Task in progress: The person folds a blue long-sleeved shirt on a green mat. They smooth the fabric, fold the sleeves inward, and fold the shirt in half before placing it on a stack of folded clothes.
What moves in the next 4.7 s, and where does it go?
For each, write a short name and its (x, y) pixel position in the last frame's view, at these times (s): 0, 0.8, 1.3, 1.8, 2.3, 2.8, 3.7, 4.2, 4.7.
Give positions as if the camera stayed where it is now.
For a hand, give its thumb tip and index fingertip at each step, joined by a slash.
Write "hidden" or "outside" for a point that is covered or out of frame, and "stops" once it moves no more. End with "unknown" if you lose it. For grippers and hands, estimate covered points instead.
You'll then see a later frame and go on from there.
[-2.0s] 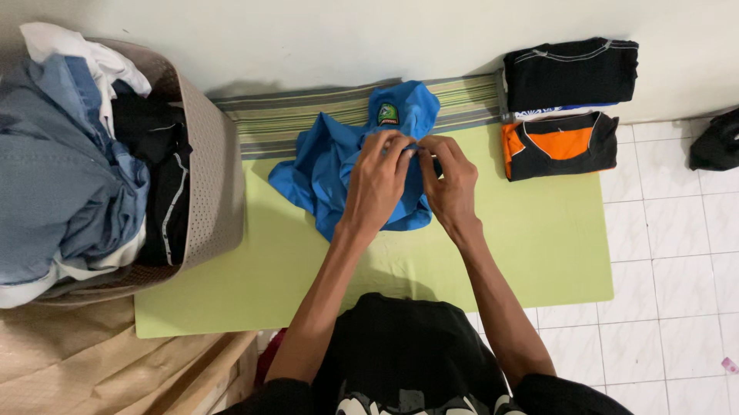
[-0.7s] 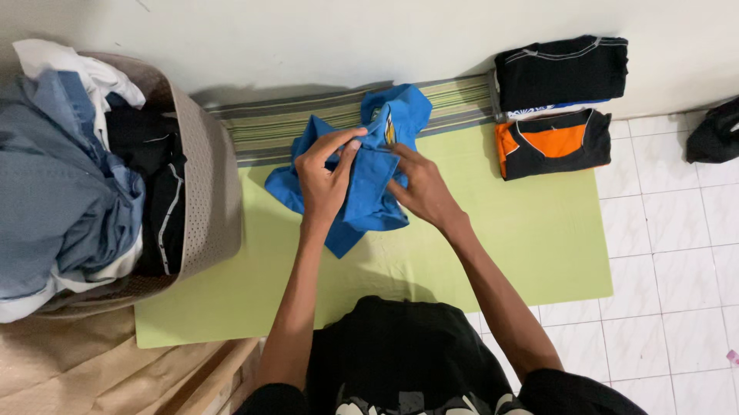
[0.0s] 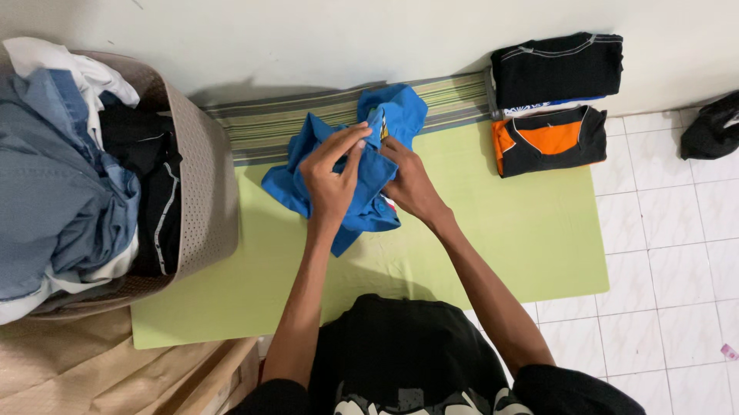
left hand: (358, 139)/(361, 126) (357, 134)/(359, 121) (377, 170)/(342, 127) (348, 153)/(347, 131) (369, 155)/(359, 155) (372, 166)/(358, 155) (354, 161)/(357, 149) (353, 173)/(366, 156) (392, 187)/(384, 178)
right hand: (376, 176)/(372, 154) (373, 182)/(368, 161) (388, 164)/(385, 148) (374, 170)/(381, 156) (388, 165)/(389, 153) (373, 166)/(378, 154) (366, 175)/(374, 157) (383, 175)/(389, 160) (409, 165)/(408, 146)

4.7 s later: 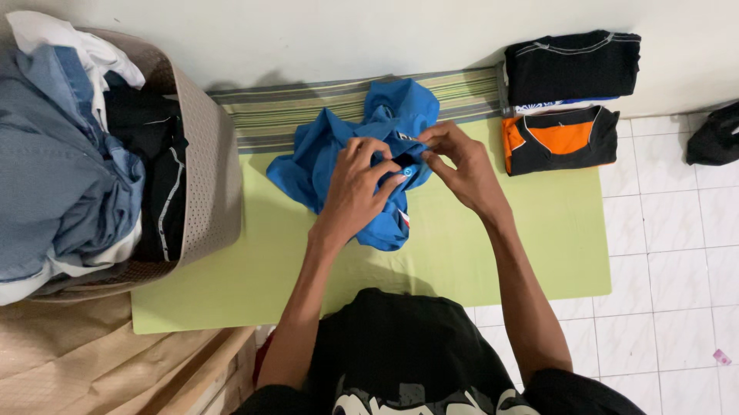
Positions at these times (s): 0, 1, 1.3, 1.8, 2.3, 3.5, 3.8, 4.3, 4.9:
left hand: (404, 181)/(396, 171) (406, 160)/(393, 144) (406, 160)/(404, 149) (395, 155)/(395, 144) (395, 149)/(397, 141) (347, 117)/(344, 107) (380, 155)/(387, 138) (388, 159)/(375, 144) (393, 150)/(381, 140)
right hand: (422, 158)/(422, 138) (414, 171)/(414, 144) (413, 166)/(416, 140) (408, 159)/(409, 147) (408, 146)/(408, 136) (391, 147)/(397, 137) (402, 148)/(402, 139) (407, 145)/(401, 131) (408, 147)/(421, 112)

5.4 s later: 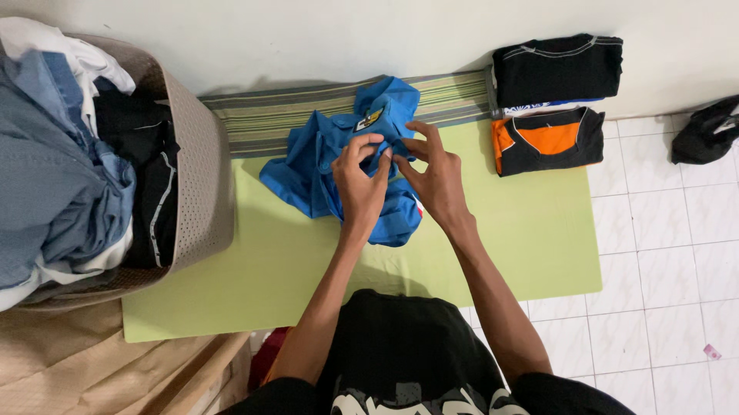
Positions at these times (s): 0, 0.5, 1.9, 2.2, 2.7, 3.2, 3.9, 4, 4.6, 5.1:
blue collared shirt: (350, 163) (353, 163) (356, 163) (357, 159) (364, 157) (369, 149) (365, 156) (367, 165) (365, 176) (364, 176)
left hand: (390, 152)/(380, 141) (395, 153)/(396, 131) (389, 154)/(389, 141) (380, 148)/(381, 139) (364, 141)/(365, 131) (357, 130)/(356, 119) (315, 118)/(316, 107) (327, 130)/(330, 114) (391, 156)/(379, 158) (392, 154)/(384, 157)
right hand: (393, 159)/(410, 125) (397, 159)/(405, 136) (403, 152)/(403, 141) (395, 153)/(400, 138) (427, 123)/(422, 111) (404, 152)/(398, 141) (380, 142)/(387, 133) (377, 142)/(383, 133) (409, 152)/(404, 142) (402, 165)/(406, 147)

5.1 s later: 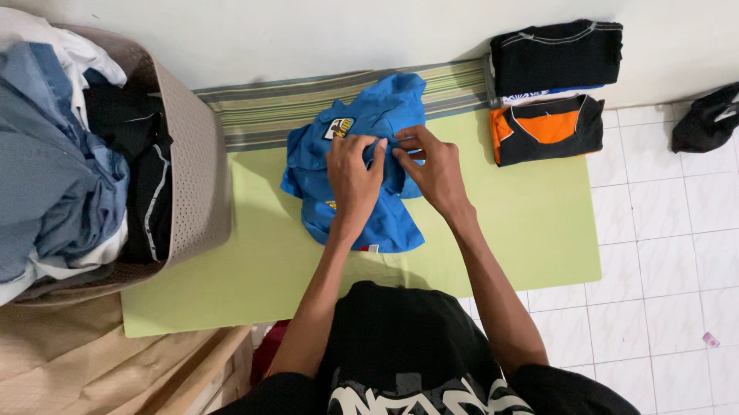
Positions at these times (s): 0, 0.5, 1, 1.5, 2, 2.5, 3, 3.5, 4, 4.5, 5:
left hand: (385, 142)/(377, 146) (386, 143)/(378, 144) (387, 143)/(380, 144) (390, 149)/(387, 147) (396, 159)/(387, 151) (388, 152)/(379, 150) (386, 150)/(379, 147) (385, 154)/(375, 149) (386, 149)/(383, 141) (392, 150)/(389, 133) (375, 139)/(372, 131)

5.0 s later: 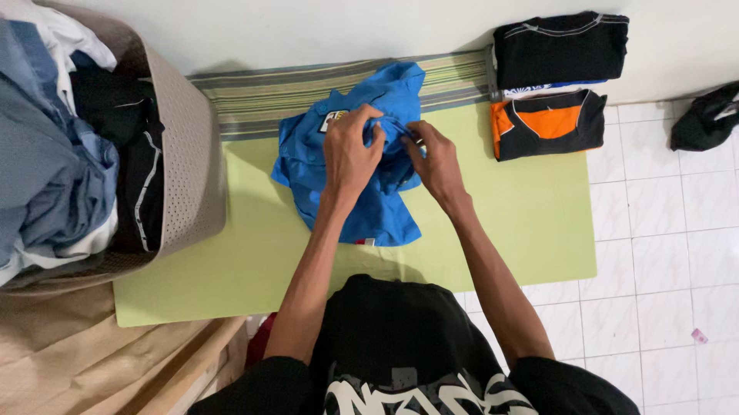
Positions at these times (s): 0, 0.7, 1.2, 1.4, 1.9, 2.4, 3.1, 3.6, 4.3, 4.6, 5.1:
left hand: (378, 125)/(376, 117) (348, 117)/(344, 112) (328, 113)/(324, 101) (383, 143)/(380, 137) (388, 142)/(385, 136) (401, 144)/(398, 141) (402, 141)/(395, 131) (410, 135)/(409, 126) (412, 138)/(408, 131) (406, 131)/(398, 124) (288, 176)/(285, 175)
right hand: (404, 142)/(409, 124) (380, 161)/(387, 134) (390, 153)/(397, 141) (396, 151)/(401, 134) (408, 144)/(414, 127) (408, 146)/(410, 139) (405, 144)/(410, 137) (417, 138)/(419, 124) (424, 130)/(423, 123) (440, 118)/(439, 109) (365, 133)/(361, 117)

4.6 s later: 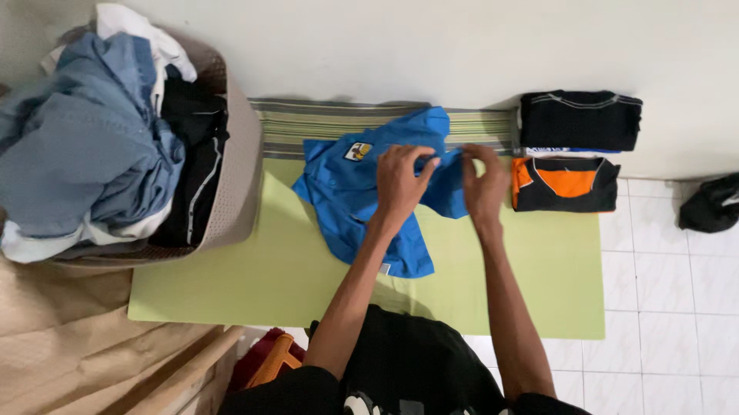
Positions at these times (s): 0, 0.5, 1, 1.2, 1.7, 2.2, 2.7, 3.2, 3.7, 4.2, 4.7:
blue collared shirt: (378, 189) (384, 187) (393, 184) (389, 174) (416, 172) (469, 183) (472, 184) (475, 109) (408, 128) (450, 130) (465, 152)
left hand: (437, 161)/(430, 154) (314, 190)/(310, 190) (359, 170)/(347, 172) (378, 141)/(366, 141) (381, 137)/(379, 101) (448, 151)/(452, 126) (444, 163)/(448, 155) (424, 20)/(414, 9) (352, 23)/(343, 16) (363, 104)/(352, 76) (406, 72)/(397, 61)
right hand: (468, 154)/(468, 147) (396, 159)/(395, 145) (383, 147)/(384, 139) (374, 170)/(382, 148) (467, 146)/(469, 120) (557, 161)/(547, 139) (569, 150)/(568, 129) (633, 74)/(639, 63) (489, 149)/(509, 120) (613, 60)/(611, 51) (601, 152)/(606, 149)

